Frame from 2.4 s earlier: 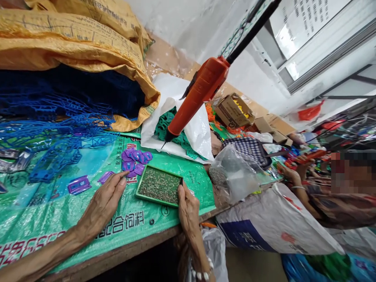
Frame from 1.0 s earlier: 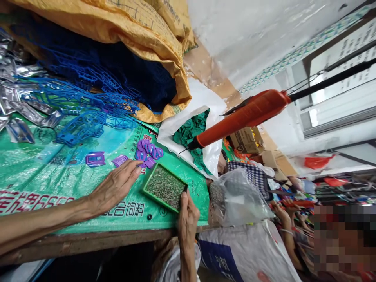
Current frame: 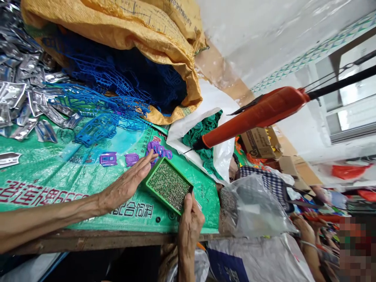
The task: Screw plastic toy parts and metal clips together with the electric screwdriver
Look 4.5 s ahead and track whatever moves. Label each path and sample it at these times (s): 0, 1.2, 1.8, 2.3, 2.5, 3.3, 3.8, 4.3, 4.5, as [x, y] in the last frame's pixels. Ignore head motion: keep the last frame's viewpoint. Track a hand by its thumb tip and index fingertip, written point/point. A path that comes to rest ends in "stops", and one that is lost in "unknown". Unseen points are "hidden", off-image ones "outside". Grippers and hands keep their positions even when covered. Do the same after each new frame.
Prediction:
green tray of small screws: [170, 186] [158, 188] [161, 185] [160, 187] [161, 188] [151, 188] [151, 188] [160, 188] [164, 189]
left hand: [150, 166]/[155, 152] [140, 152]/[147, 143] [140, 150]/[147, 143] [141, 150]/[147, 143] [139, 148]/[146, 142] [140, 153]/[147, 144] stops

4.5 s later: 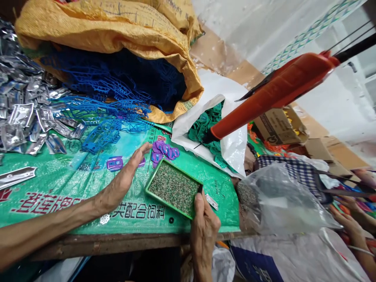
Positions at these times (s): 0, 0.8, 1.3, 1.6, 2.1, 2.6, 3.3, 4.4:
green tray of small screws: [174, 189] [173, 189] [172, 189] [161, 190] [161, 190] [162, 189] [171, 190] [162, 183]
left hand: [142, 155]/[151, 145] [142, 156]/[152, 145] [141, 155]/[150, 144] [145, 156]/[155, 146] [148, 159]/[156, 147] [145, 156]/[153, 145] [138, 154]/[149, 143] [143, 155]/[151, 144]

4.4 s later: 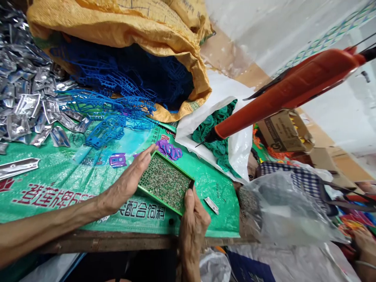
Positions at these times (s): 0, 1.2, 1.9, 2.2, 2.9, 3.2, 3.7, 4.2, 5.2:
green tray of small screws: [165, 183] [161, 186] [172, 187] [174, 184] [163, 185] [161, 185] [164, 183] [175, 183] [160, 189]
left hand: [149, 154]/[157, 142] [145, 148]/[154, 141] [143, 145]/[152, 136] [142, 145]/[151, 135] [146, 145]/[154, 138] [143, 146]/[153, 138] [144, 145]/[153, 137] [141, 145]/[151, 135] [146, 146]/[154, 137]

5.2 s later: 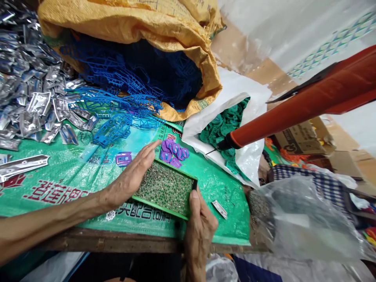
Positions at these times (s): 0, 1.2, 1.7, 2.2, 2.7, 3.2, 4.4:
green tray of small screws: [165, 189] [174, 187] [167, 185] [176, 184] [178, 188] [172, 190] [163, 191]

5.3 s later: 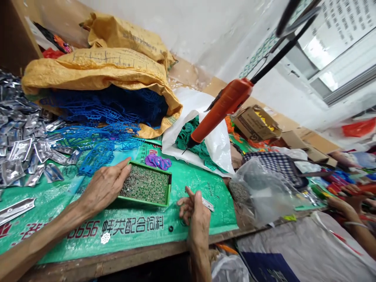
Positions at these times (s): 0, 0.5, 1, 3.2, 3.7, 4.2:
green tray of small screws: [145, 185] [151, 200] [153, 204] [149, 193] [154, 203] [160, 213]
left hand: [130, 165]/[130, 159] [140, 175]/[140, 169] [140, 177]/[141, 174] [139, 176]/[139, 171] unknown
right hand: [198, 189]/[184, 186] [194, 190]/[192, 174] [197, 190]/[198, 175] stops

